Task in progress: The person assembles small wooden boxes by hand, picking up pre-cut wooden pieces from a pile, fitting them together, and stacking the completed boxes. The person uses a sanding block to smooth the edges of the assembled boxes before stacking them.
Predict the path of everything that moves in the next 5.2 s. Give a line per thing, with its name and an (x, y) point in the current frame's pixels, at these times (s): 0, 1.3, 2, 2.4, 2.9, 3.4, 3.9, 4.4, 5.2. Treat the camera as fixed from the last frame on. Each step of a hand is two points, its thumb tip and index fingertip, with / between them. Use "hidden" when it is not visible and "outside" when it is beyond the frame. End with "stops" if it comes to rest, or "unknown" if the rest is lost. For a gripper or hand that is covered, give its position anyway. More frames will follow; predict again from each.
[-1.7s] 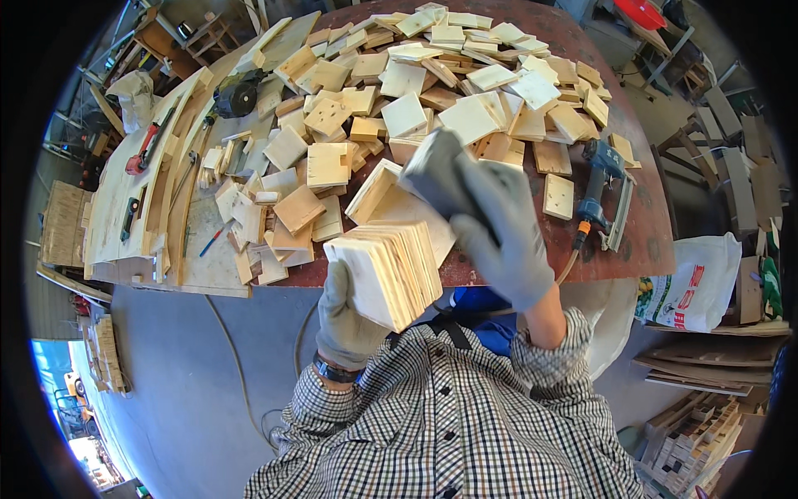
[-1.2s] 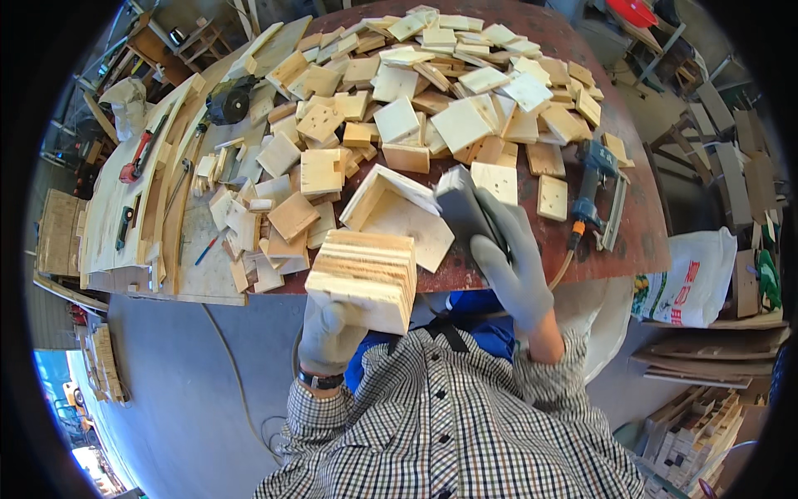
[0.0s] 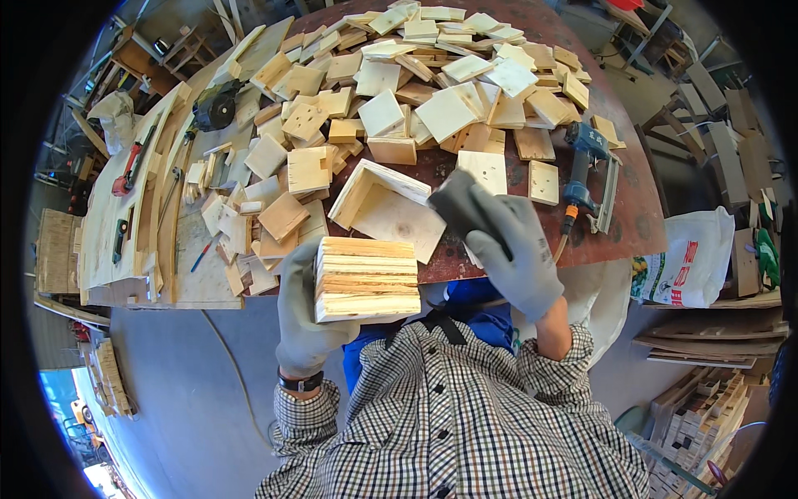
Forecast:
layered plywood block: (367, 279) (375, 266) (393, 279) (409, 275) (386, 267) (371, 267) (355, 270) (362, 282) (369, 266)
dark gray sanding block: (468, 212) (446, 267) (440, 222) (477, 186) (389, 212) (380, 226) (379, 242) (372, 252) (390, 211)
left hand: (361, 324)/(323, 241) (417, 312)/(331, 227) (423, 324)/(362, 244) (429, 310)/(378, 236) (426, 284)/(374, 221) (407, 281)/(354, 222) (396, 285)/(332, 229) (398, 277)/(342, 217) (398, 298)/(333, 234)
right hand: (469, 246)/(477, 193) (464, 305)/(457, 245) (469, 276)/(458, 190) (503, 201)/(509, 143) (406, 261)/(405, 187) (391, 271)/(396, 207) (403, 287)/(395, 214) (391, 313)/(386, 242) (419, 243)/(400, 180)

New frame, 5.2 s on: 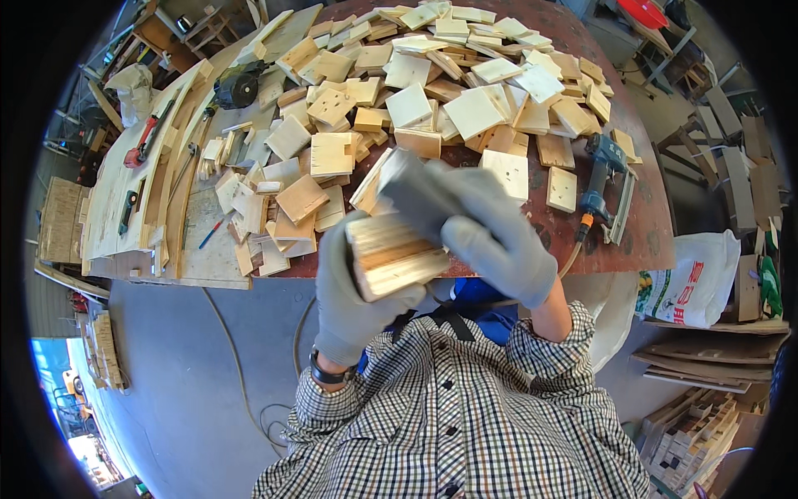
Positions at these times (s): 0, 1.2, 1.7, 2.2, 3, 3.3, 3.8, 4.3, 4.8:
layered plywood block: (394, 254) (361, 243) (397, 220) (402, 233) (333, 235) (373, 225) (381, 223) (425, 257) (515, 320)
dark gray sanding block: (424, 200) (412, 270) (482, 233) (484, 169) (545, 241) (540, 222) (543, 222) (537, 228) (547, 234)
left hand: (420, 289)/(360, 218) (320, 251)/(371, 224) (365, 226)/(421, 202) (349, 231)/(414, 203) (312, 249)/(358, 219) (351, 227)/(393, 205) (345, 231)/(399, 207) (442, 279)/(383, 208) (501, 328)/(518, 276)
right hand: (451, 235)/(437, 171) (435, 320)/(431, 258) (489, 279)/(521, 219) (480, 190)/(510, 148) (539, 257)/(562, 232) (534, 235)/(552, 212) (533, 236)/(551, 211) (521, 242)/(543, 204) (536, 340)/(518, 269)

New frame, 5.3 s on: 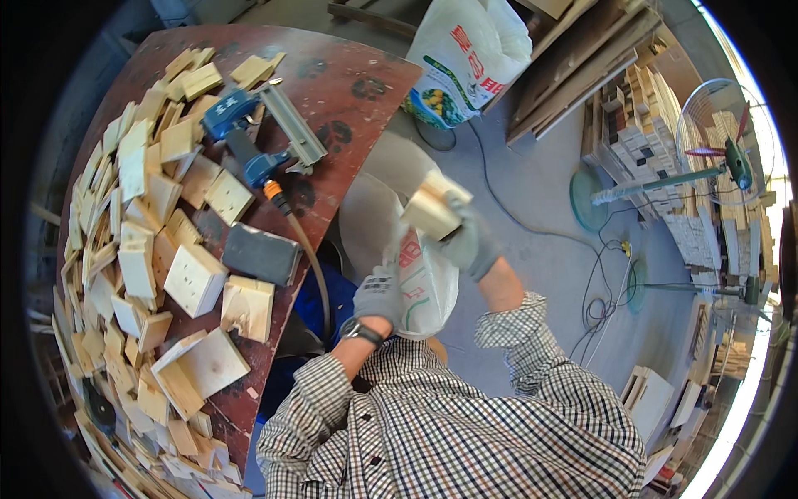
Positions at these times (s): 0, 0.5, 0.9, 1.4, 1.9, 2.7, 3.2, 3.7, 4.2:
three-sided plywood corner jig: (198, 371) (198, 371) (198, 371) (198, 371) (198, 371) (198, 364) (205, 373) (233, 415) (214, 392)
brown plywood square: (182, 437) (182, 437) (182, 437) (182, 437) (183, 427) (185, 412) (205, 416) (281, 463) (227, 422)
white woven sack with red and green print: (401, 243) (417, 218) (437, 213) (438, 205) (391, 241) stops
left hand: (403, 293)/(393, 273) (419, 293)/(404, 263) (423, 293)/(409, 258) (370, 374)/(356, 335) (199, 421)/(161, 424) (200, 400)/(162, 421) (209, 412)/(190, 417) (292, 448)/(238, 467) (218, 434)/(194, 423)
right hand: (447, 198)/(437, 193) (416, 233)/(408, 226) (436, 203)/(432, 197) (409, 199)/(410, 197) (259, 364)/(230, 347) (270, 376)/(241, 353) (239, 355)/(213, 316) (245, 365)/(222, 321) (227, 345)/(205, 312)

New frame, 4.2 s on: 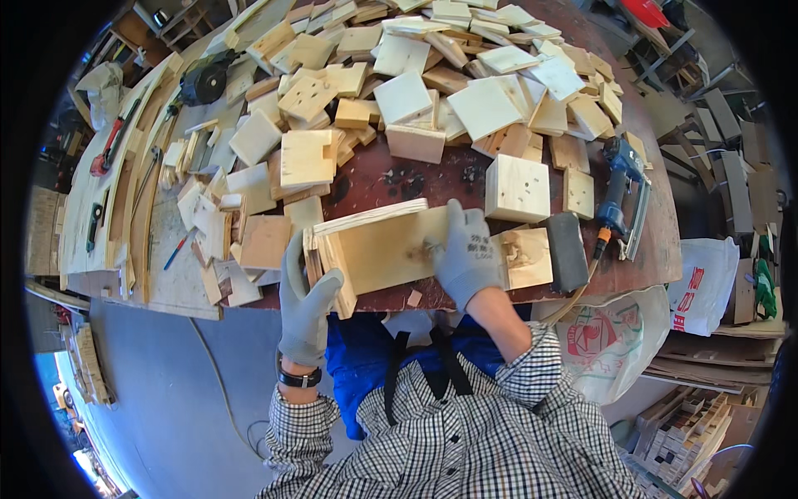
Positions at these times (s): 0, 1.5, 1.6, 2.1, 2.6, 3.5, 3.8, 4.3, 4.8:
three-sided plywood corner jig: (380, 248) (395, 238) (391, 239) (395, 239) (392, 237) (390, 235) (392, 238) (389, 240) (383, 241)
brown plywood square: (337, 274) (401, 253) (401, 253) (387, 249) (379, 243) (379, 243) hidden hidden hidden
brown plywood square: (266, 242) (266, 242) (266, 242) (266, 242) (266, 242) (394, 295) (394, 246) (381, 245) (373, 246)
left hand: (333, 276)/(303, 229) (396, 293)/(357, 245) (361, 292)/(308, 257) (377, 282)/(345, 246) (335, 294)/(295, 249) (388, 334)/(360, 277) (382, 289)/(337, 245) (369, 278)/(346, 251) (358, 281)/(338, 253)
right hand: (431, 240)/(454, 201) (426, 261)/(426, 246) (417, 259)/(424, 241) (392, 276)/(421, 227) (390, 275)/(425, 219) (427, 301)/(431, 256) (412, 255)/(428, 226) (401, 282)/(420, 235) (402, 281)/(410, 239)

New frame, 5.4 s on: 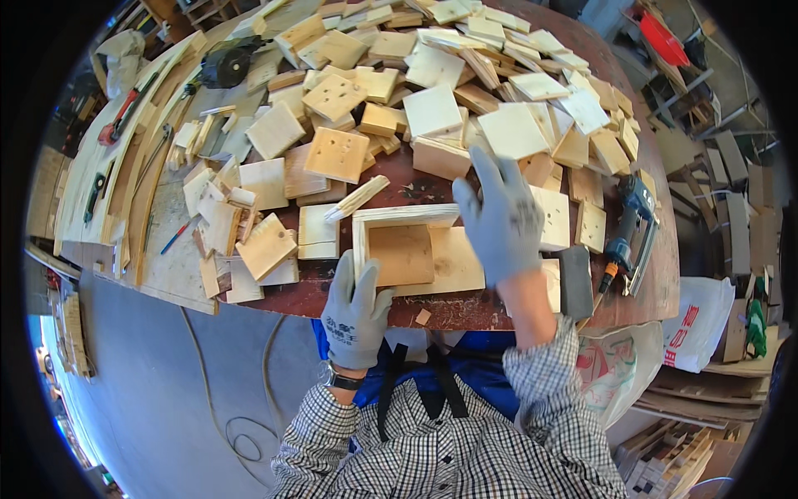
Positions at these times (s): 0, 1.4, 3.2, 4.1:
tan plywood square: (441, 158) (396, 254) (397, 252) hidden
yellow plywood square with a knot: (266, 246) (266, 246) (241, 258) (397, 250)
left hand: (385, 292)/(368, 262) (380, 292)/(370, 265) (248, 288)/(228, 267) (390, 290)/(380, 251)
right hand: (458, 185)/(475, 157) (408, 290)/(433, 239) (508, 304)/(505, 279) (408, 289)/(434, 238)

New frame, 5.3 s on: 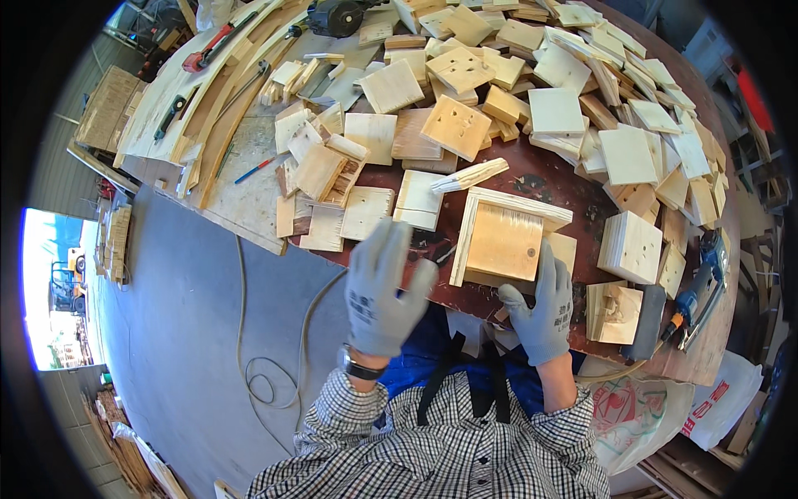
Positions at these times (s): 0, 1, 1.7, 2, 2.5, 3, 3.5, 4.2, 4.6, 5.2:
three-sided plywood corner jig: (511, 242) (512, 239) (524, 242) (524, 242) (524, 242) (524, 242) (534, 245) (522, 239) (518, 235) (511, 229)
light brown plywood square: (319, 172) (320, 171) (408, 251) (514, 250) (508, 238) (508, 238) (514, 242) (505, 235) (499, 261) (511, 271)
left hand: (425, 267)/(401, 226) (340, 194)/(297, 160) (395, 266)/(381, 211) (485, 275)/(501, 219) (472, 272)/(475, 235) (471, 267)/(479, 237) (474, 271)/(504, 195) (476, 273)/(485, 211) (459, 288)/(489, 237) (483, 306)/(496, 245)
right hand: (498, 288)/(545, 242) (499, 289)/(545, 243) (529, 312)/(575, 265) (500, 307)/(554, 249) (499, 280)/(540, 237) (493, 284)/(537, 237) (498, 287)/(550, 244) (489, 286)/(517, 256) (485, 307)/(525, 276) (514, 317)/(580, 247)

